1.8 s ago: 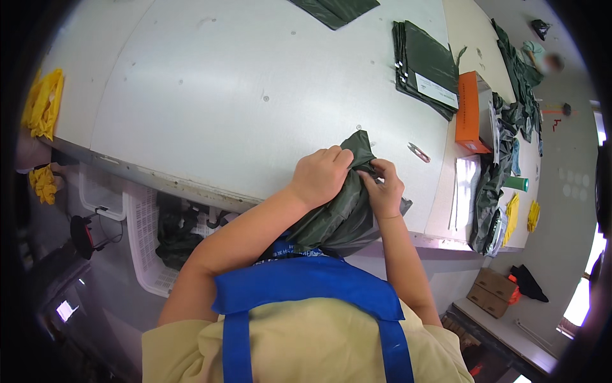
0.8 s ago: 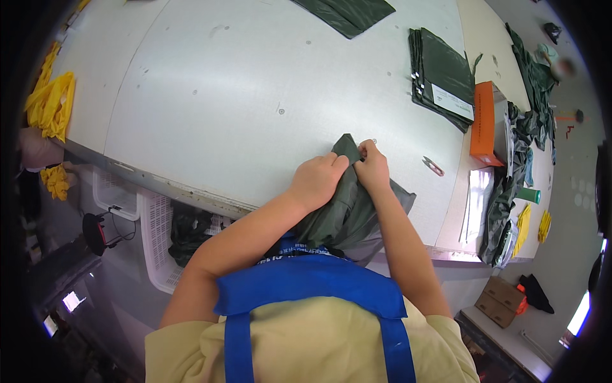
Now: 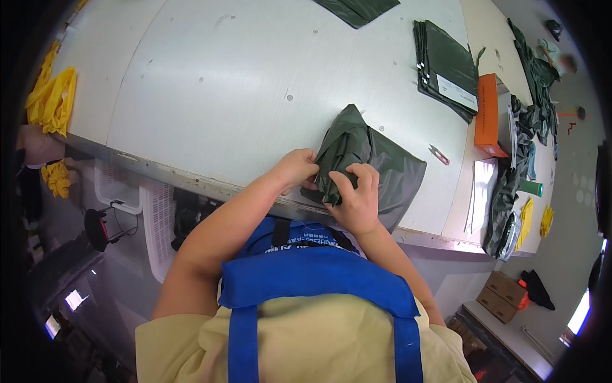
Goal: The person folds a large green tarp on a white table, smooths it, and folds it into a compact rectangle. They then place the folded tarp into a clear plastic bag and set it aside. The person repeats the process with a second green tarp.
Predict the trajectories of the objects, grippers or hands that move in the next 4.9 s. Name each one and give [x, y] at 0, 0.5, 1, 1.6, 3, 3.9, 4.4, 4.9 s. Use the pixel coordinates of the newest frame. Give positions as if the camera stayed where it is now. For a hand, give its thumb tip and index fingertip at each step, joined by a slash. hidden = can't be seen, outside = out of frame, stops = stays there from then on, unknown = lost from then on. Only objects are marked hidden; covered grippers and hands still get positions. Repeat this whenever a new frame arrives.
left hand: [319, 169]/[322, 166] [326, 175]/[319, 173] [329, 178]/[321, 175] [326, 172]/[319, 161] [349, 160]/[347, 147] [341, 165]/[341, 151] [325, 199]/[311, 181] [326, 194]/[321, 188]
right hand: [331, 199]/[332, 175] [341, 185]/[332, 169] [333, 186]/[334, 172] [331, 186]/[328, 176] [360, 171]/[369, 140] [336, 195]/[341, 193] [339, 181]/[344, 179] [329, 185]/[335, 183]

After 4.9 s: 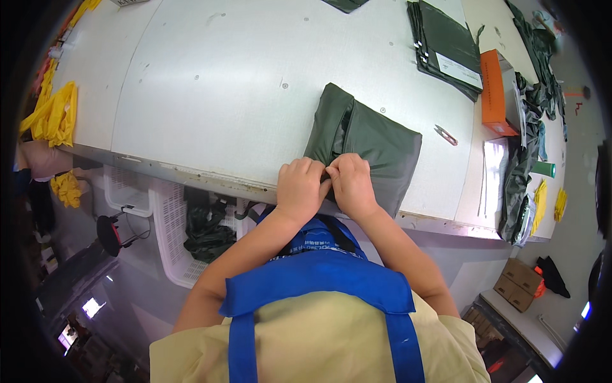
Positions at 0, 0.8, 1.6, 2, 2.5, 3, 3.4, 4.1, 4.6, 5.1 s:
green pouch packed with folded raincoat: [365, 146] [359, 148] [350, 161] [378, 163] [488, 241] [534, 228] [526, 223] hidden hidden hidden
large green hooded raincoat: [208, 237] [208, 237] [208, 237] [208, 237] [208, 237] [208, 237] [208, 237] [208, 237] [208, 237] [194, 219]
left hand: [328, 180]/[321, 174] [323, 190]/[317, 189] [325, 201]/[319, 197] [324, 160]/[329, 150] [416, 240]/[429, 209] [413, 213]/[409, 198] [395, 219]/[390, 207] [280, 234]/[276, 229] [230, 204]/[226, 200] [224, 201]/[221, 202]
right hand: [330, 170]/[335, 168] [331, 169]/[333, 163] [334, 120]/[339, 116] [329, 185]/[363, 160] [504, 270]/[508, 264] [534, 249]/[531, 252] [515, 247]/[516, 249] [313, 184]/[303, 179] [233, 127]/[239, 100] [239, 131]/[250, 109]

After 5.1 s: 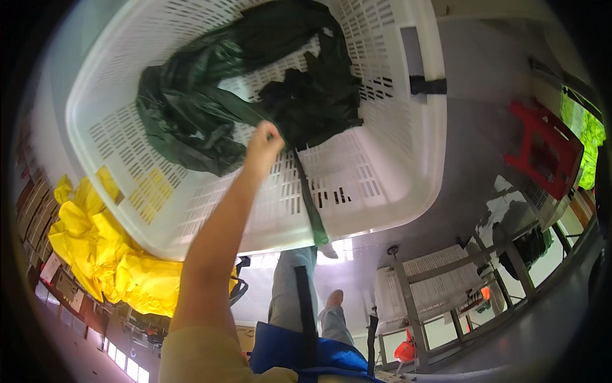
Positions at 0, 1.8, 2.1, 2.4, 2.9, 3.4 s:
large green hooded raincoat: [191, 105] hidden hidden [551, 333] [555, 313] hidden
right hand: [511, 351]/[526, 332] outside unknown

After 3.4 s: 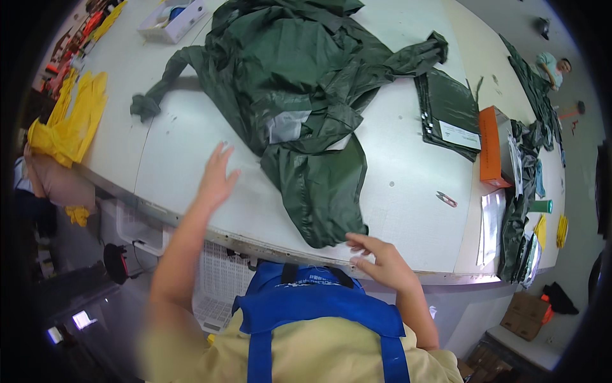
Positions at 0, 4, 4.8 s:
white plastic laundry basket: [220, 282] [325, 275] [225, 223]
left hand: [236, 172]/[230, 147] [290, 292]/[298, 283] [197, 179]/[189, 170]
right hand: [354, 260]/[351, 234] [206, 169]/[217, 155] [220, 172]/[222, 158]

